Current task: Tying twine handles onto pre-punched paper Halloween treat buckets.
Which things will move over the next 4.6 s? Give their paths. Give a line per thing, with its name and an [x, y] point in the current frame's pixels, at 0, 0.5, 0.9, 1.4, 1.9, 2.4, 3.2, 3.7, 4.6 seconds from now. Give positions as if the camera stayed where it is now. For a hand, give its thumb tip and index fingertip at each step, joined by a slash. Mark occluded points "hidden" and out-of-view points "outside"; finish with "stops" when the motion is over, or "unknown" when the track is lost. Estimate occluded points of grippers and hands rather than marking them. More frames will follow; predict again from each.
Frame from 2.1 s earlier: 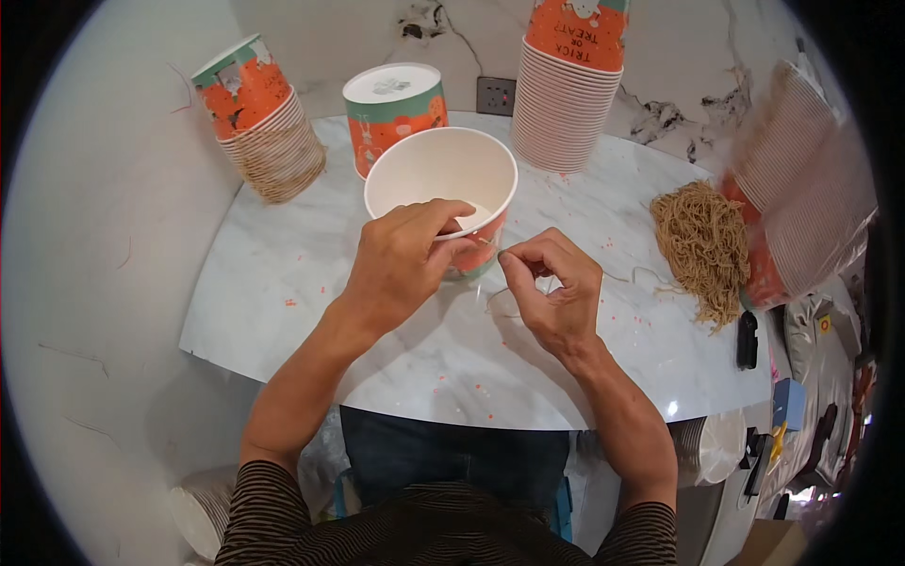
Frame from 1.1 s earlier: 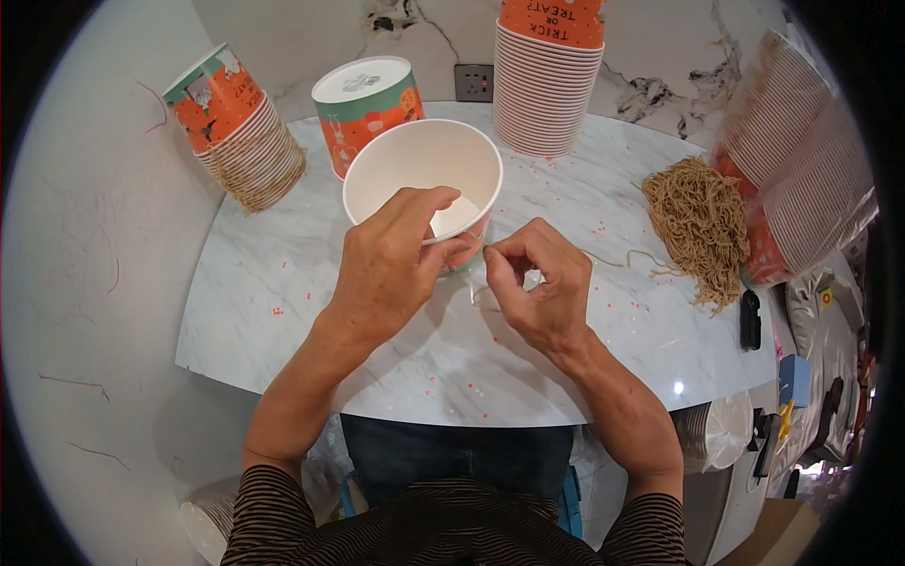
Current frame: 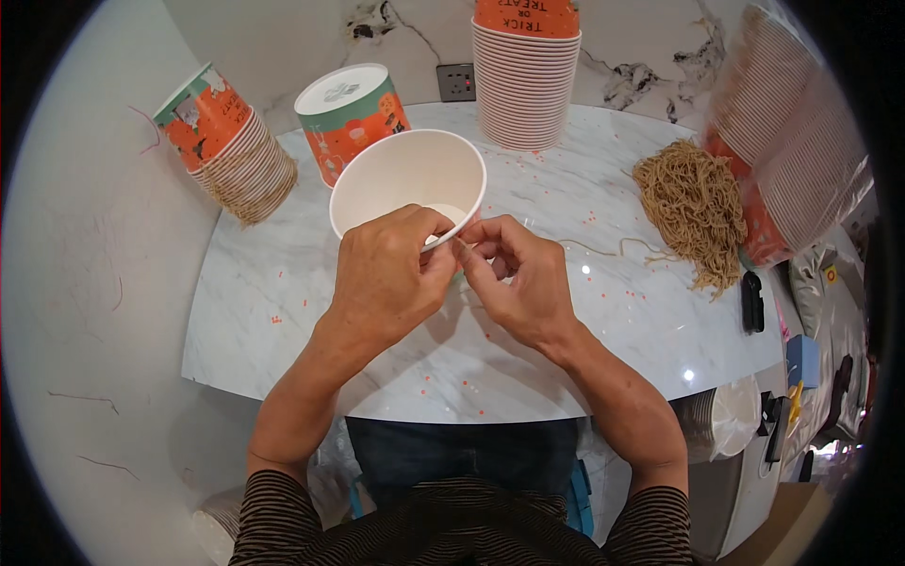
orange and green paper Halloween bucket: [412, 197] [410, 198] [417, 200] [413, 198] [417, 201] [407, 210] [393, 221] [400, 229] [424, 231]
strand of tan twine: [460, 245] [461, 248] [472, 244] [471, 243] [470, 242] [465, 253] [456, 252] [456, 225] [477, 214]
left hand: [440, 248]/[442, 233] [444, 251]/[445, 233] [442, 248]/[453, 220] [440, 246]/[448, 216] [445, 243]/[464, 220] [440, 240]/[450, 233] [426, 225]/[423, 231] [443, 211]/[443, 223] [472, 212]/[472, 209]
right hand: [468, 256]/[474, 249] [465, 251]/[464, 254] [476, 246]/[478, 254] [476, 246]/[483, 255] [472, 248]/[475, 249] [467, 251]/[474, 248] [466, 260]/[470, 222] [456, 267]/[453, 232] [469, 241]/[462, 229]

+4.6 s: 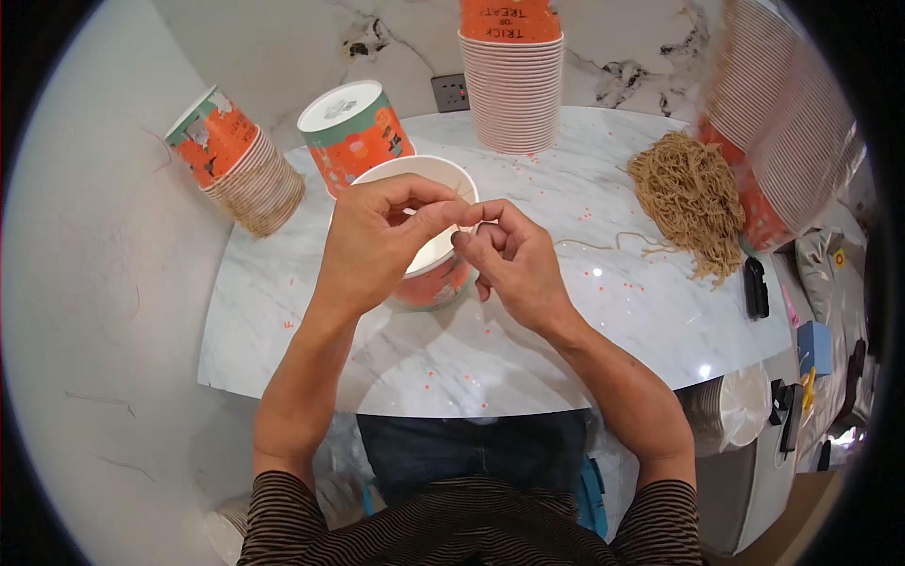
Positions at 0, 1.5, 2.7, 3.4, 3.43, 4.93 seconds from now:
strand of tan twine: [465, 215] [471, 227] [477, 225] [464, 237] stops
left hand: [457, 213]/[459, 210] [469, 215]/[466, 226] [457, 222]/[462, 220] [457, 228]/[456, 222] [457, 228]/[456, 222] [455, 234]/[455, 239]
right hand: [460, 241]/[454, 231] [472, 249]/[471, 235] [485, 219]/[483, 225] [468, 242]/[470, 241] [469, 242]/[471, 241] [477, 255]/[474, 242]

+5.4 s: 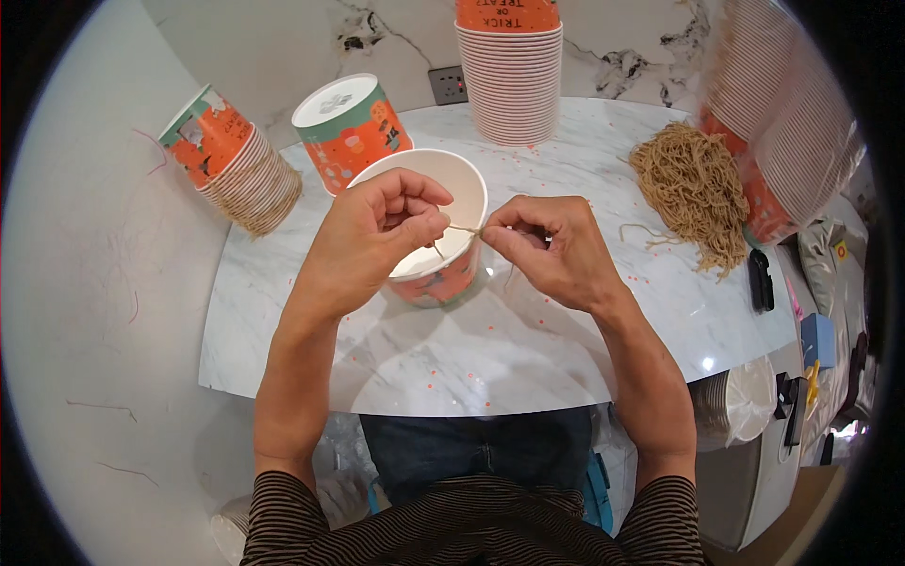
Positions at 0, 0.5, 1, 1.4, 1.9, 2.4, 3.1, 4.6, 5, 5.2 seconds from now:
orange and green paper Halloween bucket: [421, 226] [432, 226] [433, 220] [423, 208] [422, 242] [411, 277] [385, 294] [406, 223] [419, 220] [424, 221]
strand of tan twine: [474, 232] [505, 218] [518, 265] [521, 291] [481, 325] [564, 272] [581, 289] [480, 286] [475, 279] [483, 270]
left hand: [444, 222]/[446, 205] [476, 233]/[486, 203] [485, 267]/[487, 257] [445, 265]/[462, 247] [394, 276]/[407, 250] [321, 298]/[340, 297] [294, 459]/[314, 446] [425, 258]/[422, 245] [393, 250]/[382, 236] [383, 231]/[382, 210]
right hand: [495, 234]/[494, 233] [519, 211]/[514, 222] [545, 270]/[546, 271] [554, 314]/[555, 319] [513, 346]/[515, 339] [673, 269]/[649, 214] [610, 255]/[593, 253] [495, 263]/[495, 270] stops

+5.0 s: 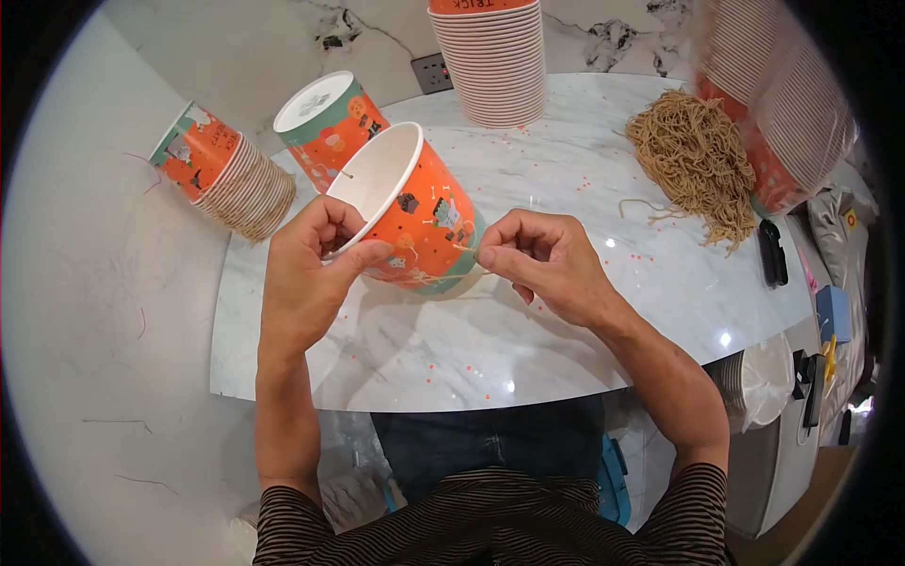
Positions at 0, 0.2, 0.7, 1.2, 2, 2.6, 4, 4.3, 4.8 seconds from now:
orange and green paper Halloween bucket: [404, 212] [410, 213] [421, 210] [427, 198] [428, 191] [420, 201] [432, 181] stops
strand of tan twine: [464, 269] [472, 258] [472, 256] [456, 277] [463, 266] [466, 255] [455, 405] [495, 212] [490, 221]
left hand: [378, 245]/[366, 233] [365, 227]/[364, 206] [366, 217]/[381, 181] [421, 250]/[415, 238] [444, 269]/[424, 245] [448, 264]/[439, 249] [433, 203]/[415, 184] [447, 230]/[436, 203] [462, 241]/[454, 195]
right hand: [481, 255]/[481, 259] [482, 256]/[483, 261] [484, 260]/[485, 264] [469, 279]/[471, 283] [473, 268]/[475, 272] [478, 253]/[477, 263] [473, 393]/[463, 391] [500, 234]/[497, 237] [503, 234]/[509, 238]

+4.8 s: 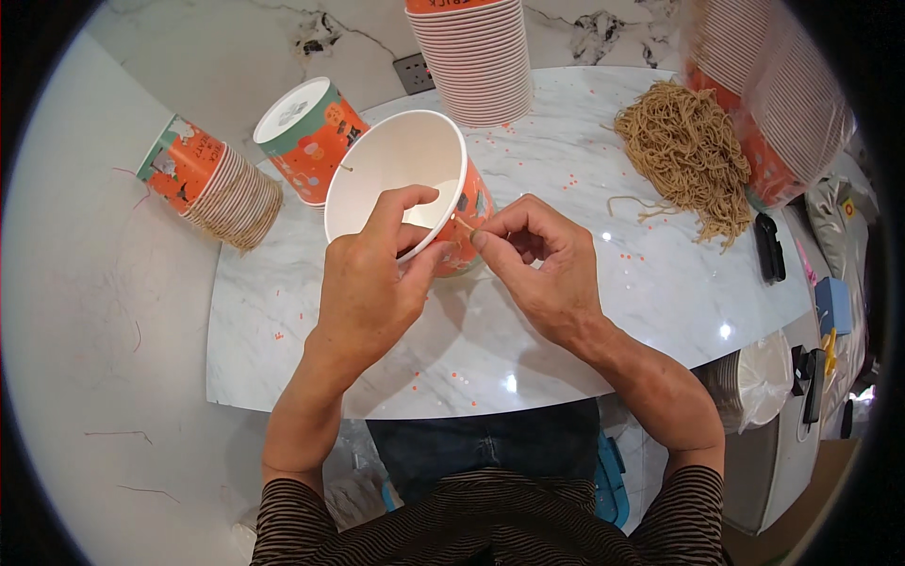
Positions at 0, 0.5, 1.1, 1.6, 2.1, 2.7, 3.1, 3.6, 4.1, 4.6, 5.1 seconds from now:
orange and green paper Halloween bucket: [409, 194] [410, 197] [412, 201] [408, 215] [402, 221] [388, 237] [388, 245] [386, 270] [373, 302] [370, 310] [388, 316]
strand of tan twine: [468, 226] [471, 226] [470, 231] [468, 236] [466, 247] [452, 240] [465, 239] [480, 301] [474, 275] [465, 289] [493, 259]
right hand: [481, 240]/[488, 244] [482, 239]/[490, 240] [482, 244]/[486, 243] [481, 245]/[487, 247] [477, 251]/[481, 253] [460, 262]/[462, 277] [465, 254]/[461, 272] [474, 238]/[473, 258] [494, 234]/[487, 224] [488, 258]/[477, 268] [501, 229]/[472, 227]

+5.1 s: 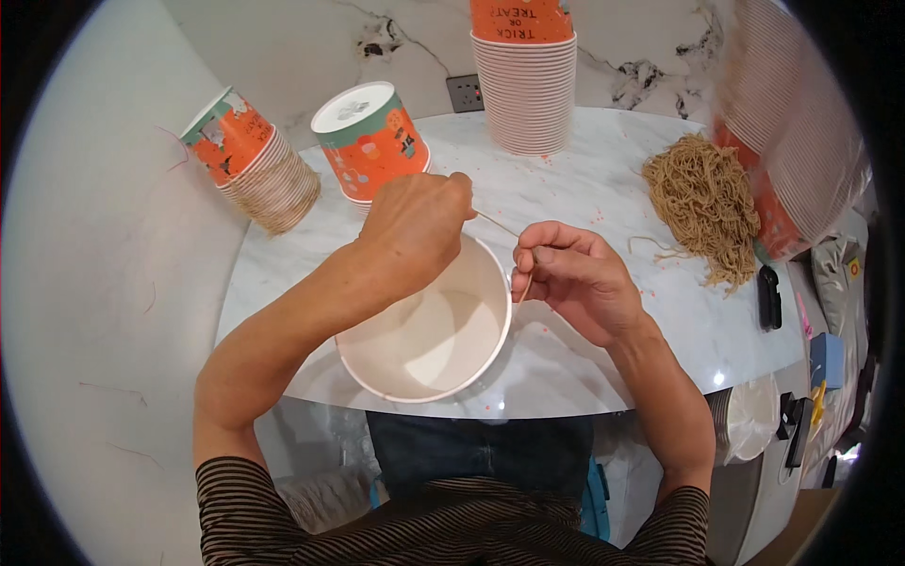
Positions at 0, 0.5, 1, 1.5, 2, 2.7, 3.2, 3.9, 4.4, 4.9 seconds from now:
orange and green paper Halloween bucket: [424, 314] [440, 283] [438, 274] [450, 296] [437, 309] [429, 307] [421, 308] [421, 319] [422, 317] [426, 300]
strand of tan twine: [527, 276] [484, 182] [492, 201] [491, 235] [476, 252] [483, 255] [471, 277] [461, 283] [459, 277] [473, 257]
left hand: [460, 213]/[447, 214] [430, 180]/[429, 190] [411, 163]/[417, 173] [442, 187]/[448, 191] [435, 211]/[441, 195] [426, 235]/[431, 211] [422, 217]/[429, 181] [429, 237]/[434, 210] [419, 223]/[419, 214] [410, 202]/[404, 195]
right hand: [542, 250]/[516, 245] [504, 221]/[471, 222] [465, 199]/[457, 186] [444, 203]/[459, 195] [456, 200]/[465, 209] [474, 207]/[478, 211] [463, 218]/[463, 215] [447, 226]/[451, 225] [445, 227]/[444, 223] [463, 196]/[448, 180]

